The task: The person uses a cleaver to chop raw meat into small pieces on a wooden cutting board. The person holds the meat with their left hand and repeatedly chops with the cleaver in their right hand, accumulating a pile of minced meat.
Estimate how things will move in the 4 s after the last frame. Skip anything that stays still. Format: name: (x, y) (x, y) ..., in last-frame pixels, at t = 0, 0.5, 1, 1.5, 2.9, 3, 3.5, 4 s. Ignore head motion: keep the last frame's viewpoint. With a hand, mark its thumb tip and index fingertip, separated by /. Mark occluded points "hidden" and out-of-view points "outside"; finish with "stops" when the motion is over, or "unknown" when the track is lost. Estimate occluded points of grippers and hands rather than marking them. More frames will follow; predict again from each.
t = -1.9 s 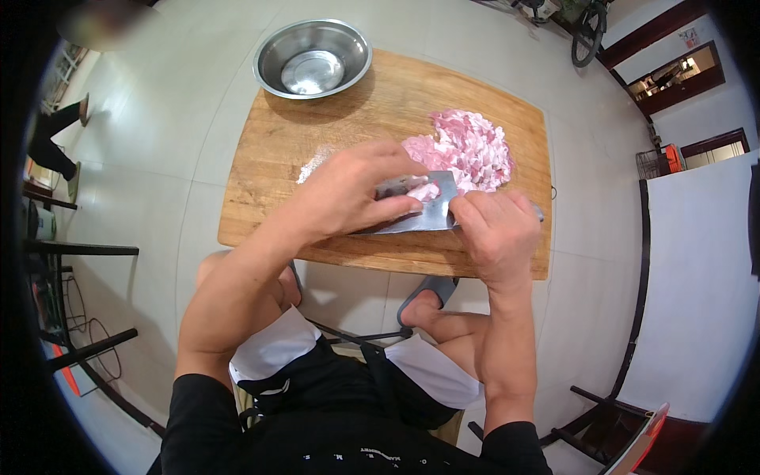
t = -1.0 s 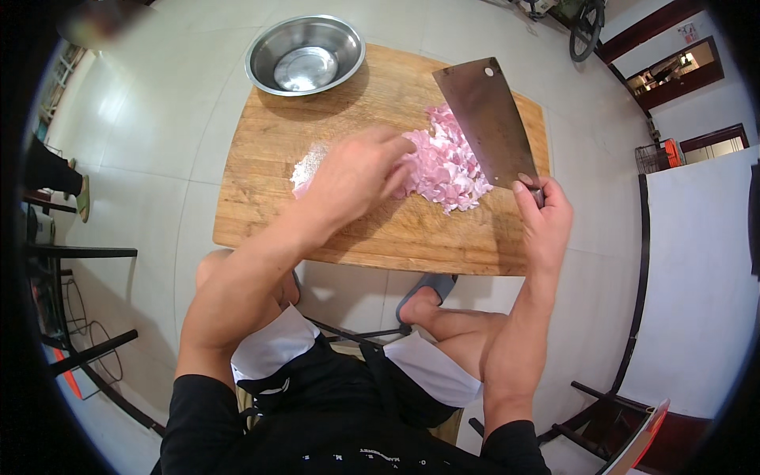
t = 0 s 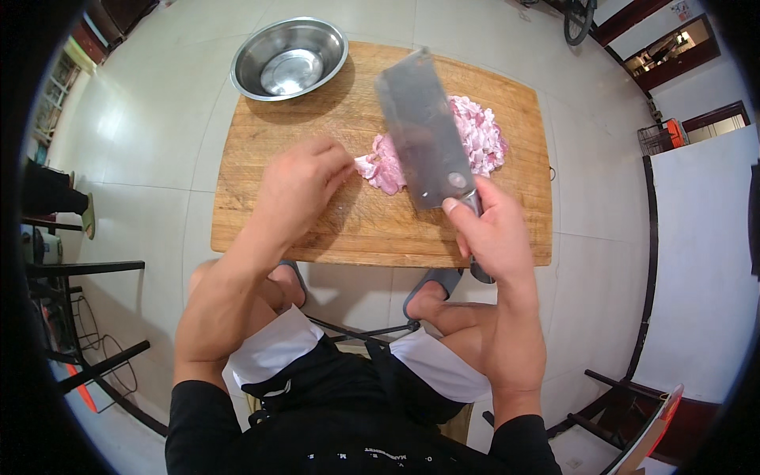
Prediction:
steel cleaver: (427, 137) (383, 190) (362, 174) (420, 155) (415, 155) (422, 156) (398, 198) (378, 153)
small piece of raw meat: (353, 167) (353, 178) (353, 189) (354, 186) hidden hidden hidden hidden
left hand: (346, 175)/(349, 164) (341, 206)/(359, 188) (335, 205)/(348, 194) (339, 205)/(353, 192) (351, 198)/(361, 188) stops
right hand: (444, 201)/(442, 196) (433, 243)/(441, 239) (409, 228)/(424, 222) (448, 200)/(450, 205) (442, 194)/(448, 203) (448, 205)/(455, 212) (441, 256)/(458, 259) (409, 200)/(420, 205)

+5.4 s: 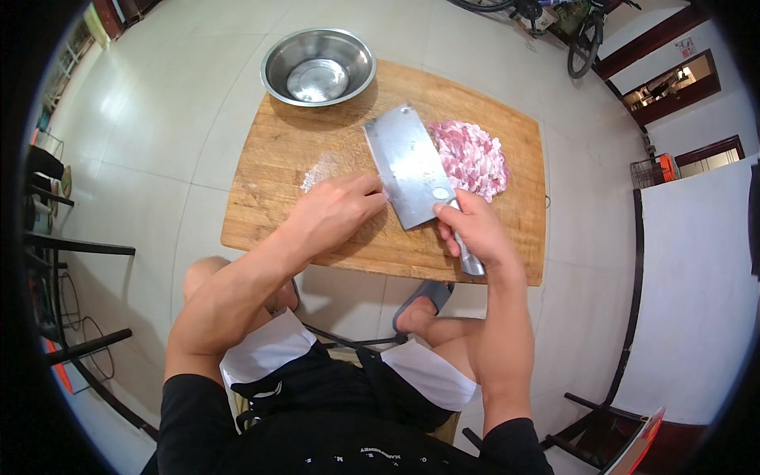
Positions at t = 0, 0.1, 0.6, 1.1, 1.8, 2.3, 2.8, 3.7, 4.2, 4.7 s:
steel cleaver: (411, 170) (423, 174) (412, 207) (405, 211) (375, 173) (439, 177) (397, 207) (402, 212) (377, 188) (404, 170)
small piece of raw meat: hidden hidden (378, 200) (377, 202) hidden hidden (332, 200) (372, 207) (367, 204) (370, 216)
left hand: (367, 212)/(377, 204) (368, 209)/(378, 201) (357, 219)/(371, 206) (359, 219)/(372, 203) (357, 221)/(360, 214) (358, 201)/(366, 188) (326, 208)/(326, 191) (362, 216)/(369, 207) (351, 216)/(360, 209) (360, 226)/(366, 218)
right hand: (434, 206)/(437, 217) (448, 212)/(451, 222) (443, 263)/(460, 265) (439, 270)/(458, 271) (409, 228)/(423, 229) (465, 216)/(468, 222) (438, 256)/(446, 259) (440, 273)/(454, 274) (415, 239)/(428, 237) (430, 207)/(434, 215)

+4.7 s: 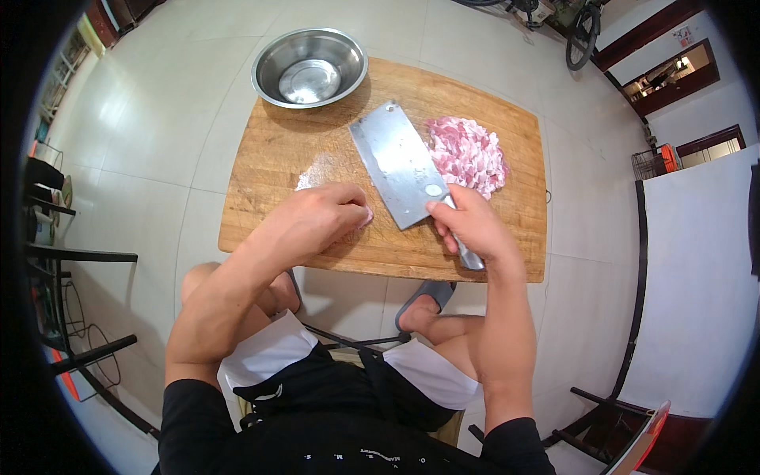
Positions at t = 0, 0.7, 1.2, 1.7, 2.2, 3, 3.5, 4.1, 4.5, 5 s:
steel cleaver: (400, 169) (407, 203) (378, 195) (414, 177) (400, 217) (384, 209) (386, 176) (410, 196) (398, 217) (368, 192)
right hand: (428, 205)/(433, 213) (448, 262)/(465, 259) (418, 251)/(432, 251) (443, 215)/(449, 221) (445, 271)/(460, 271) (422, 270)/(438, 268) (415, 218)/(420, 222) (445, 254)/(461, 254) (440, 275)/(458, 274) (407, 244)/(422, 240)

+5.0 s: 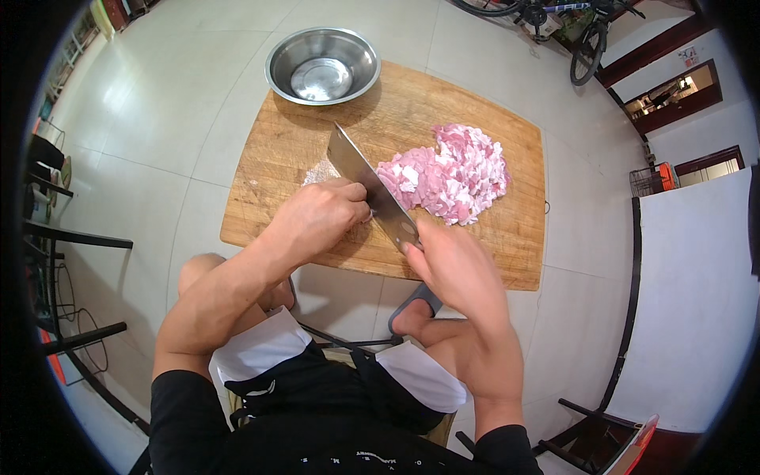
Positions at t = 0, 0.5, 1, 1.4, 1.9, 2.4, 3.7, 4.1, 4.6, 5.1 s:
steel cleaver: (373, 192) (412, 181) (421, 204) (390, 194) (418, 176) (402, 217) (405, 216) (382, 195) (411, 179) (403, 214)
right hand: (409, 245)/(424, 242) (438, 220)/(440, 226) (452, 263)/(470, 265) (421, 249)/(437, 254) (438, 230)/(446, 233) (435, 272)/(448, 278) (441, 274)/(456, 274) (414, 250)/(430, 252) (435, 217)/(437, 224) (441, 267)/(456, 268)

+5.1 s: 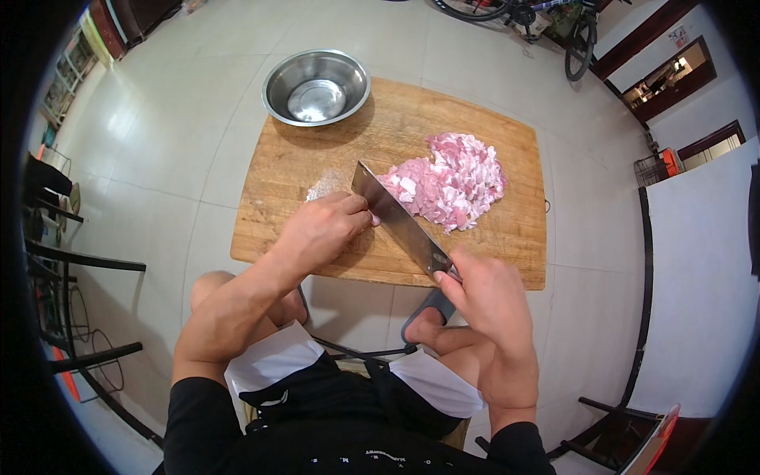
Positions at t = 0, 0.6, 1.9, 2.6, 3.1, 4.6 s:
steel cleaver: (403, 223) (404, 220) (399, 220) (380, 179) (440, 193) (425, 184)
small piece of raw meat: (374, 220) (377, 222) (376, 219) (379, 222) hidden (360, 207)
left hand: (357, 230)/(368, 220) (362, 228)/(368, 221) (360, 232)/(369, 221) (368, 229)/(369, 224) (375, 221)/(373, 215) (362, 216)/(359, 194)
right hand: (442, 272)/(457, 272) (438, 268)/(454, 268) (436, 270)/(453, 272) (409, 221)/(422, 223) (467, 231)/(472, 237) (453, 241)/(468, 242)

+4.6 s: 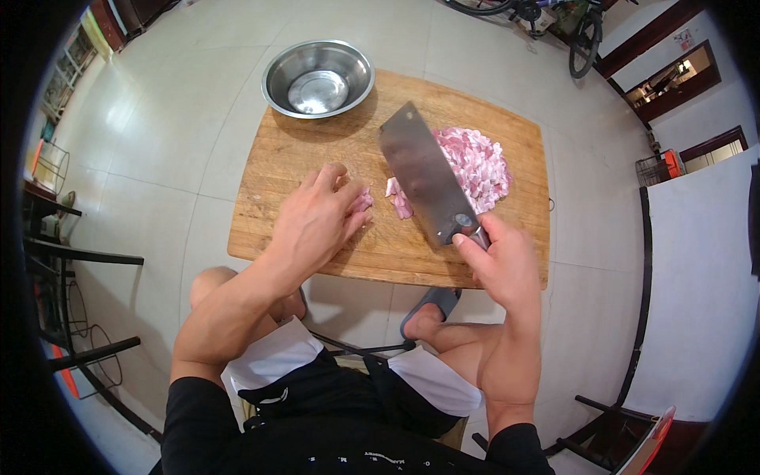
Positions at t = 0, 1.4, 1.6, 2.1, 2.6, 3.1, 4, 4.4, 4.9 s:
steel cleaver: (429, 180) (397, 191) (400, 198) (376, 185) (419, 190) (398, 217) (410, 193) (410, 206) (387, 219)
left hand: (363, 212)/(361, 190) (366, 213)/(363, 208) (367, 210)/(361, 202) (363, 215)/(359, 207) (363, 218)/(362, 205) (361, 217)/(359, 209) stops
right hand: (457, 240)/(472, 241) (425, 229)/(431, 235) (430, 239)/(438, 243) (407, 240)/(422, 245) (445, 228)/(447, 233) (436, 272)/(454, 274) (439, 228)/(443, 234) (444, 256)/(460, 259) (418, 275)/(434, 280)

